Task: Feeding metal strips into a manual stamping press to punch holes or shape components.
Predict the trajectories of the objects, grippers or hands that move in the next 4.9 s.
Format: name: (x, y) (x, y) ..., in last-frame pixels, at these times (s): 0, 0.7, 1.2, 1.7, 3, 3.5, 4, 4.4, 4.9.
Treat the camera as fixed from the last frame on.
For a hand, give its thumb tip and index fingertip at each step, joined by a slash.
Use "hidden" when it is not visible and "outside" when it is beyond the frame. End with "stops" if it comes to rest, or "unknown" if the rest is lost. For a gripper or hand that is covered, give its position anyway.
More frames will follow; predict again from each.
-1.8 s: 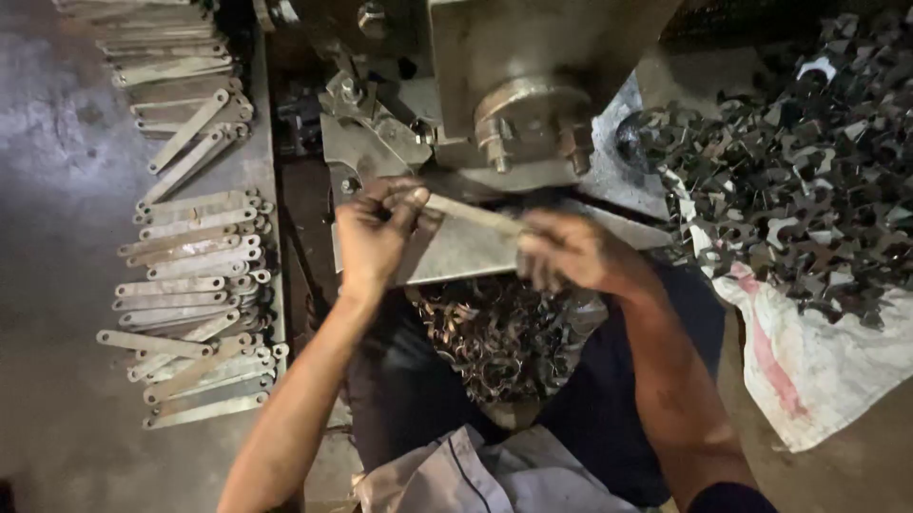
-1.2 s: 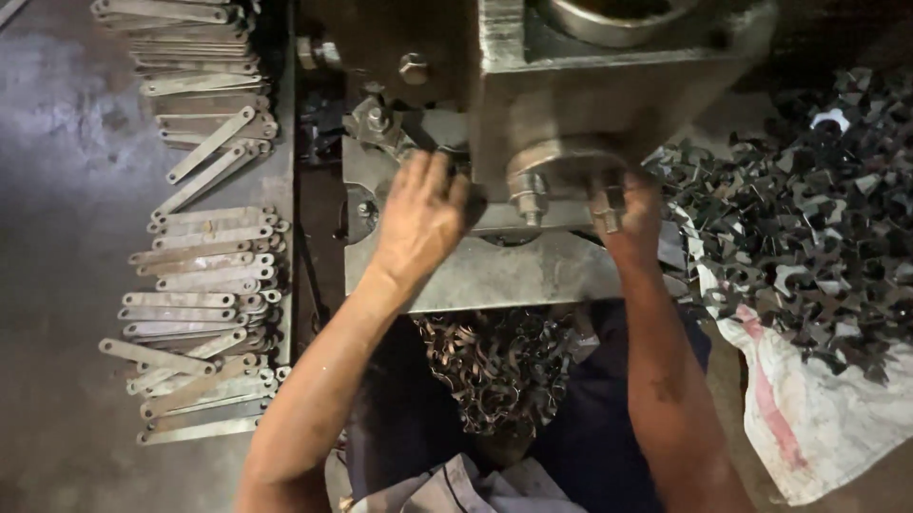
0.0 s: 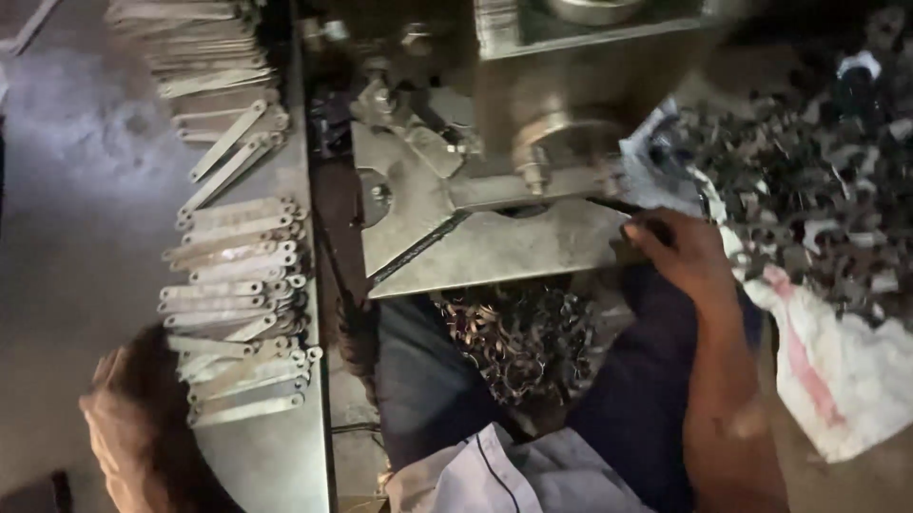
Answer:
metal strip with end holes: (204, 345) (412, 271) (542, 110) hidden hidden hidden hidden hidden hidden
left hand: (165, 354)/(166, 322) (369, 243)/(368, 230) (485, 117)/(493, 103) (441, 180)/(456, 132) (373, 204)/(381, 179) (465, 138)/(468, 111) (361, 234)/(371, 190) (141, 317)/(137, 292) (156, 279)/(169, 271)
right hand: (632, 229)/(641, 219) (519, 182)/(533, 137) (615, 124)/(611, 111) (623, 137)/(610, 137) (523, 177)/(540, 155) (609, 104)/(601, 97) (635, 153)/(671, 140) (581, 269)/(585, 250) (567, 242)/(564, 223)

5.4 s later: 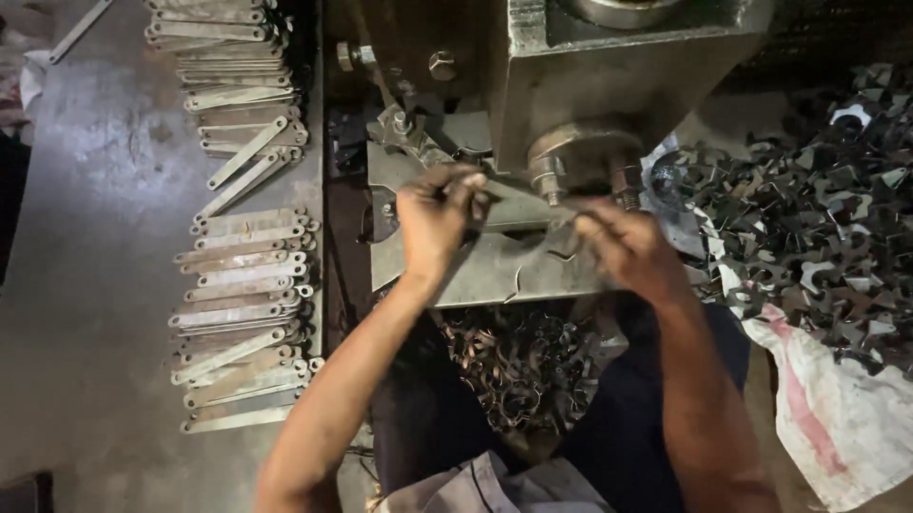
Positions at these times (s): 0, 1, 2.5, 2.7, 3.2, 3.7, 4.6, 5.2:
metal strip with end holes: hidden hidden hidden hidden hidden (228, 295) (537, 193) hidden
left hand: (479, 184)/(483, 177) (190, 334)/(189, 301) (496, 191)/(495, 172) (494, 193)/(494, 169) (203, 319)/(194, 287) (147, 325)/(153, 324) (476, 191)/(482, 181) (470, 216)/(470, 193)
right hand: (587, 222)/(571, 220) (591, 321)/(601, 297) (635, 172)/(635, 160) (637, 170)/(634, 165) (637, 283)/(640, 270) (615, 285)/(617, 270) (610, 219)/(599, 213) (621, 210)/(623, 179)

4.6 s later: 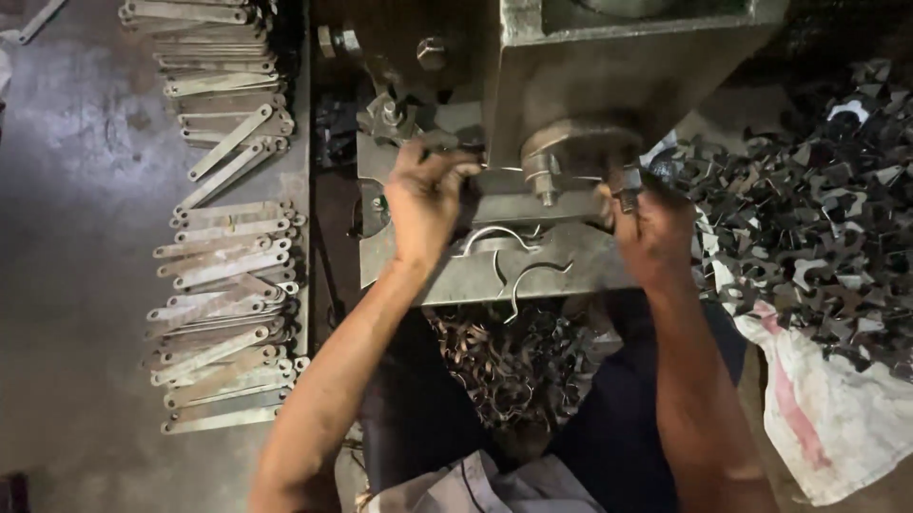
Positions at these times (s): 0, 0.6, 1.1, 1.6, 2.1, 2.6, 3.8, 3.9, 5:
metal strip with end holes: hidden hidden (196, 311) (141, 311) (482, 202) hidden hidden hidden hidden
metal strip with end holes: hidden hidden hidden hidden hidden hidden (408, 229) (467, 223) hidden
left hand: (462, 169)/(468, 159) (456, 197)/(456, 172) (126, 349)/(129, 318) (89, 342)/(108, 330) (433, 181)/(433, 168) (456, 177)/(452, 163) (364, 211)/(376, 184) (414, 192)/(421, 172) (158, 292)/(157, 277)
right hand: (602, 198)/(590, 192) (613, 190)/(615, 158) (613, 265)/(620, 255) (595, 263)/(597, 244) (551, 224)/(541, 204) (612, 179)/(618, 147) (526, 208)/(548, 194) (529, 209)/(545, 205) (589, 280)/(600, 260)

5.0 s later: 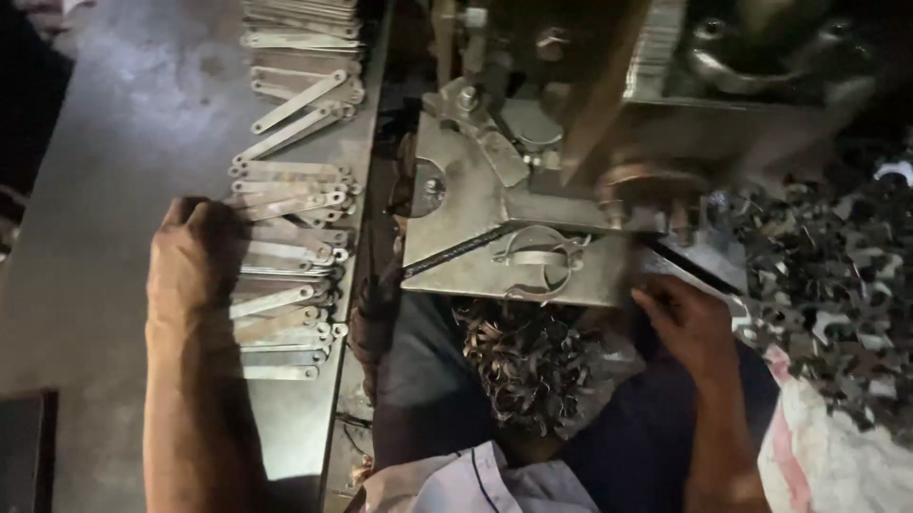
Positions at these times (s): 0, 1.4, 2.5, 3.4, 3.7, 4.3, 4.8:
metal strip with end holes: (285, 207) (555, 162) hidden hidden hidden hidden hidden
metal strip with end holes: hidden (268, 188) (581, 198) hidden hidden hidden hidden
metal strip with end holes: hidden (295, 194) (295, 194) (292, 202) (292, 204) (579, 207) (574, 186)
left hand: (234, 222)/(236, 207) (479, 204)/(498, 170) (535, 164)/(541, 149) (315, 235)/(318, 197) (244, 227)/(244, 215) (536, 173)/(538, 166) (547, 171)/(558, 143)
right hand: (637, 295)/(651, 278) (679, 202)/(698, 190) (620, 223)/(610, 221) (671, 261)/(684, 256) (600, 302)/(605, 287) (620, 225)/(615, 213) (682, 178)/(694, 179)

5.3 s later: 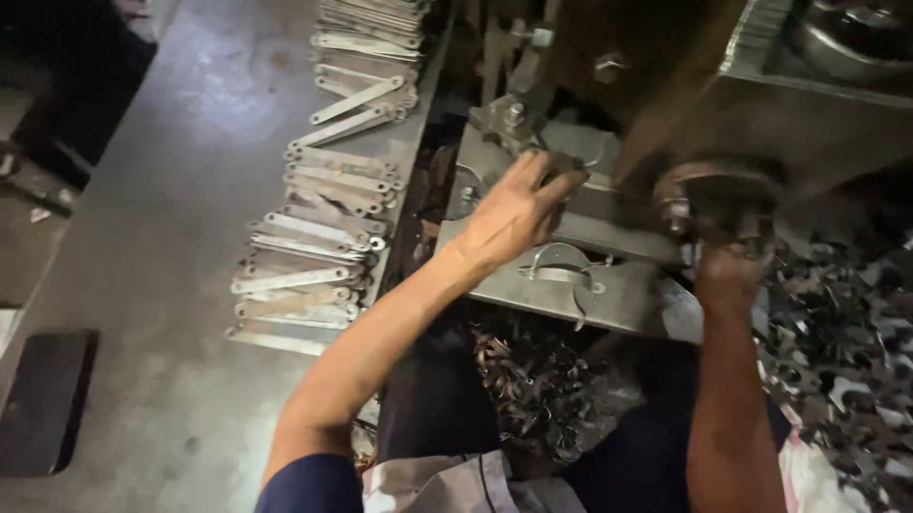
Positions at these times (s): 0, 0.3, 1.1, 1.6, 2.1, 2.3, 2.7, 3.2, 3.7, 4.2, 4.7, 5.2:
metal strip with end holes: hidden hidden (356, 161) (444, 179) hidden hidden hidden hidden hidden hidden hidden hidden
metal strip with end holes: hidden hidden hidden hidden hidden hidden hidden hidden (345, 176) (568, 245) hidden hidden
left hand: (544, 203)/(563, 177) (318, 199)/(324, 176) (315, 177)/(313, 162) (424, 197)/(442, 164) (583, 177)/(588, 162) (585, 173)/(583, 160) (586, 184)/(584, 169) (335, 183)/(338, 166) (315, 203)/(297, 169) (553, 197)/(558, 189) (585, 178)/(595, 162) (408, 203)/(422, 169)
right hand: (702, 222)/(726, 205) (707, 298)/(711, 291) (620, 327)/(622, 306) (616, 232)/(641, 229) (733, 208)/(738, 190) (715, 205)/(733, 194) (717, 215)/(724, 198) (676, 227)/(678, 216) (684, 279)/(689, 278) (641, 251)/(671, 215) (704, 219)/(734, 210) (731, 273)/(741, 260)

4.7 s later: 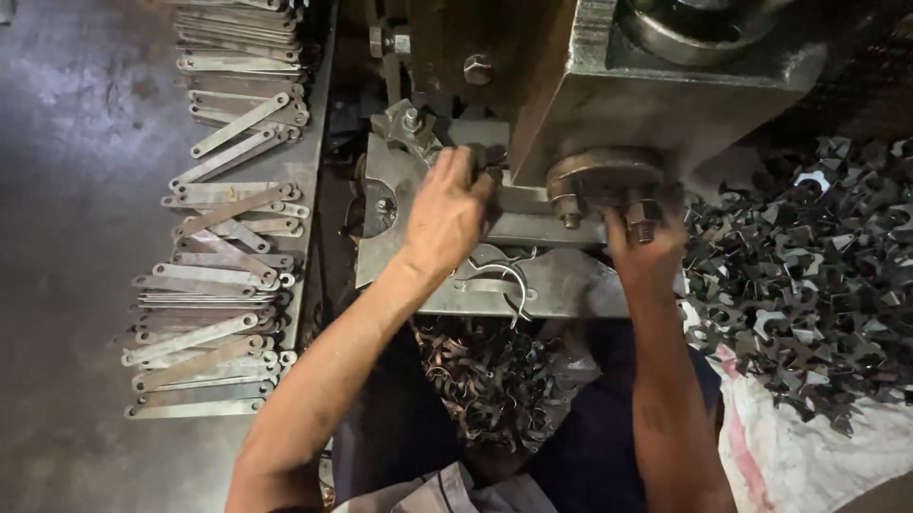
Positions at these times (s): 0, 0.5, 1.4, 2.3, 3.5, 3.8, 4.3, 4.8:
rusty metal strip with end holes: (233, 209) (233, 209) (496, 247) hidden hidden hidden hidden hidden
metal strip with end holes: hidden hidden hidden hidden (245, 196) (245, 196) (243, 222) (256, 207)
left hand: (484, 200)/(491, 183) (315, 250)/(323, 214) (449, 222)/(460, 205) (289, 247)/(284, 201) (494, 186)/(496, 178) (496, 200)/(495, 186) (217, 252)/(218, 223) (183, 234)/(191, 224)
right hand: (607, 216)/(632, 203) (636, 265)/(645, 250) (555, 255)/(567, 245) (638, 287)/(646, 274) (611, 237)/(600, 229) (621, 205)/(658, 190) (649, 290)/(650, 280) (615, 304)/(619, 293)

